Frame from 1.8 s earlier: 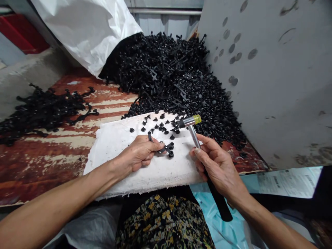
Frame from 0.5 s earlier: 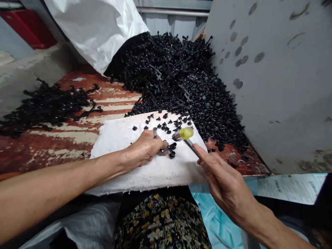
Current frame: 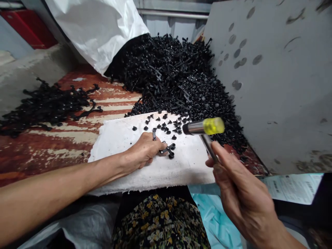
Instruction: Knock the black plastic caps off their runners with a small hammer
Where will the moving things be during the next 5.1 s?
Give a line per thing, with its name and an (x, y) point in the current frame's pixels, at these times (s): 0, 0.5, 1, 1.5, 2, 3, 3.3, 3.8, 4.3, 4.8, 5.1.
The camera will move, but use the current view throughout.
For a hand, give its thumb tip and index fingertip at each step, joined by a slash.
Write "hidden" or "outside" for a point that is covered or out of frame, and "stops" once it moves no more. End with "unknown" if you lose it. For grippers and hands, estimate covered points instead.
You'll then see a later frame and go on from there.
small hammer with yellow tip: (214, 158) (192, 145) (204, 157) (205, 157) (205, 157) (201, 152) (191, 145) (207, 147) (195, 152) (184, 150) (190, 145)
black plastic lattice runner: (163, 147) (160, 153) (165, 157) (168, 155) (169, 155) (166, 154) (166, 154) (165, 155) (167, 149) (159, 148) (156, 151)
left hand: (167, 146)/(161, 146) (160, 144)/(158, 146) (171, 148)/(166, 154) (174, 147)/(169, 154) (174, 146)/(169, 154) (168, 147)/(163, 152) (168, 147)/(163, 152) (170, 148)/(163, 153) (163, 142)/(160, 149) (166, 141)/(159, 152) (163, 143)/(156, 149)
right hand: (211, 169)/(207, 143) (201, 158)/(187, 140) (204, 160)/(197, 143) (205, 160)/(198, 142) (205, 160)/(198, 143) (206, 160)/(195, 141) (205, 158)/(190, 135) (204, 147)/(195, 128) (182, 139)/(184, 130) (181, 144)/(174, 137) (190, 148)/(180, 136)

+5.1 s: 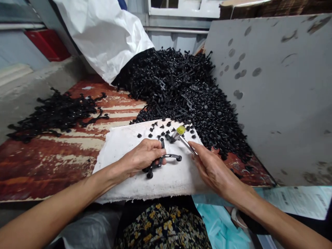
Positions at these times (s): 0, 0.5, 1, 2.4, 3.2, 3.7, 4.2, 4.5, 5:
small hammer with yellow tip: (195, 153) (204, 160) (204, 161) (194, 144) (200, 166) (200, 165) (201, 163) (197, 164) (184, 158)
black plastic lattice runner: (162, 158) (165, 157) (166, 157) (159, 151) (120, 119) hidden hidden hidden hidden
black plastic lattice runner: hidden hidden hidden hidden hidden hidden (159, 128) (181, 168) (168, 167)
left hand: (169, 151)/(162, 157) (171, 152)/(169, 158) (171, 151)/(169, 158) (166, 151)/(158, 151) (128, 111)/(123, 118) (144, 102)/(143, 101) (154, 128)/(157, 132) (170, 182)/(175, 186) (169, 161)/(167, 166)
right hand: (195, 157)/(185, 144) (203, 160)/(194, 150) (204, 161)/(196, 152) (203, 159)/(188, 139) (197, 161)/(191, 151) unknown

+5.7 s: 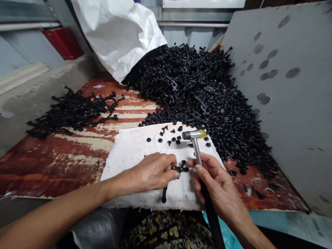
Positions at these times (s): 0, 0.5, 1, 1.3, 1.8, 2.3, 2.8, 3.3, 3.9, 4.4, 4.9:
small hammer with yellow tip: (201, 169) (191, 166) (193, 166) (193, 166) (194, 166) (193, 166) (193, 166) (193, 166) (193, 166) (193, 166) (184, 161)
black plastic lattice runner: (173, 172) (169, 171) (139, 149) stops
left hand: (179, 174)/(171, 176) (172, 164)/(168, 176) (147, 140)/(141, 152) (148, 140)/(141, 150) (147, 140)/(141, 150) (144, 140)/(141, 150) (145, 140)/(141, 150) (145, 140)/(143, 151) (144, 141)/(143, 151) (144, 142)/(140, 150) (143, 145)/(140, 150)
right hand: (194, 162)/(192, 158) (183, 165)/(183, 156) (187, 162)/(187, 157) (187, 162)/(187, 157) (187, 162)/(187, 157) (187, 162)/(188, 158) (186, 162)/(187, 157) (187, 163)/(188, 157) (187, 162)/(188, 157) (187, 164)/(187, 158) (183, 162)/(178, 149)

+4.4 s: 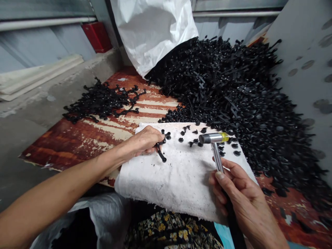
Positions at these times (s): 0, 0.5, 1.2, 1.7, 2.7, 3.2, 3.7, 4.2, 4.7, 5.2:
small hammer with yellow tip: (220, 174) (210, 166) (184, 140) (200, 145) (208, 160) (205, 159) (198, 160) (220, 170) stops
black plastic lattice runner: (160, 145) (160, 145) (159, 145) (159, 148) (180, 151) (186, 152) (177, 148) (172, 141) stops
left hand: (163, 138)/(160, 146) (163, 141)/(160, 146) (163, 141)/(158, 146) (170, 141)/(161, 150) (177, 145)/(170, 145) (181, 151)/(183, 154) (182, 141)/(176, 141) (177, 138)/(174, 138) stops
right hand: (215, 170)/(212, 163) (210, 167)/(202, 151) (198, 155)/(179, 134) (193, 143)/(188, 127) (197, 146)/(195, 140) (196, 147)/(195, 141) (188, 150)/(187, 142) (216, 161)/(211, 152) stops

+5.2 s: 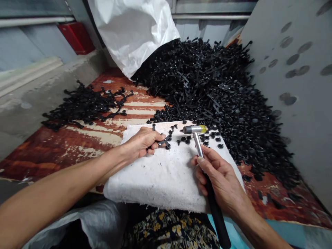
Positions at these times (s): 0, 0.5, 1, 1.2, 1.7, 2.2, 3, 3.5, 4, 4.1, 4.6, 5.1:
small hammer with yellow tip: (203, 163) (200, 156) (189, 145) (186, 141) (191, 144) (196, 146) (219, 162) (219, 162) (220, 162) (219, 161) stops
black plastic lattice runner: (161, 141) (160, 140) (159, 140) (159, 139) (157, 140) (158, 147) (172, 153) (169, 147) (170, 151) stops
left hand: (164, 138)/(163, 138) (164, 138)/(164, 138) (164, 138)/(162, 136) (164, 138)/(162, 137) (162, 136)/(162, 137) (162, 143)/(156, 144) (178, 145)/(173, 147) (179, 143)/(174, 145) (180, 145)/(170, 147) (180, 144)/(170, 146) (180, 144)/(171, 148) (176, 145)/(171, 149)
right hand: (196, 155)/(194, 149) (197, 155)/(190, 139) (201, 160)/(184, 135) (202, 159)/(182, 134) (203, 156)/(186, 136) (212, 162)/(194, 142) (217, 162)/(208, 146) (217, 163)/(206, 146) (219, 162)/(209, 145) (219, 162)/(209, 145) (218, 163)/(209, 145) (216, 163)/(205, 144)

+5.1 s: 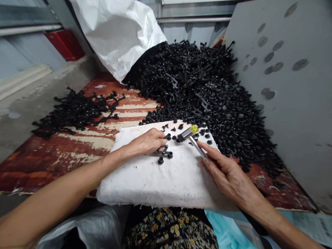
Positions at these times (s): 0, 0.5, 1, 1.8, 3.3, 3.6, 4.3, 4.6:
small hammer with yellow tip: (205, 156) (184, 141) (194, 138) (191, 154) (204, 166) stops
black plastic lattice runner: (162, 151) (163, 151) (163, 153) (169, 164) (166, 148) stops
left hand: (166, 145)/(161, 148) (166, 143)/(160, 148) (165, 144)/(160, 148) (176, 157)/(167, 163) (172, 143)/(168, 149) (174, 144)/(170, 150) (174, 142)/(167, 149) (172, 144)/(165, 150)
right hand: (203, 159)/(194, 142) (196, 152)/(180, 134) (199, 151)/(182, 129) (180, 150)/(175, 138) (197, 152)/(194, 146) stops

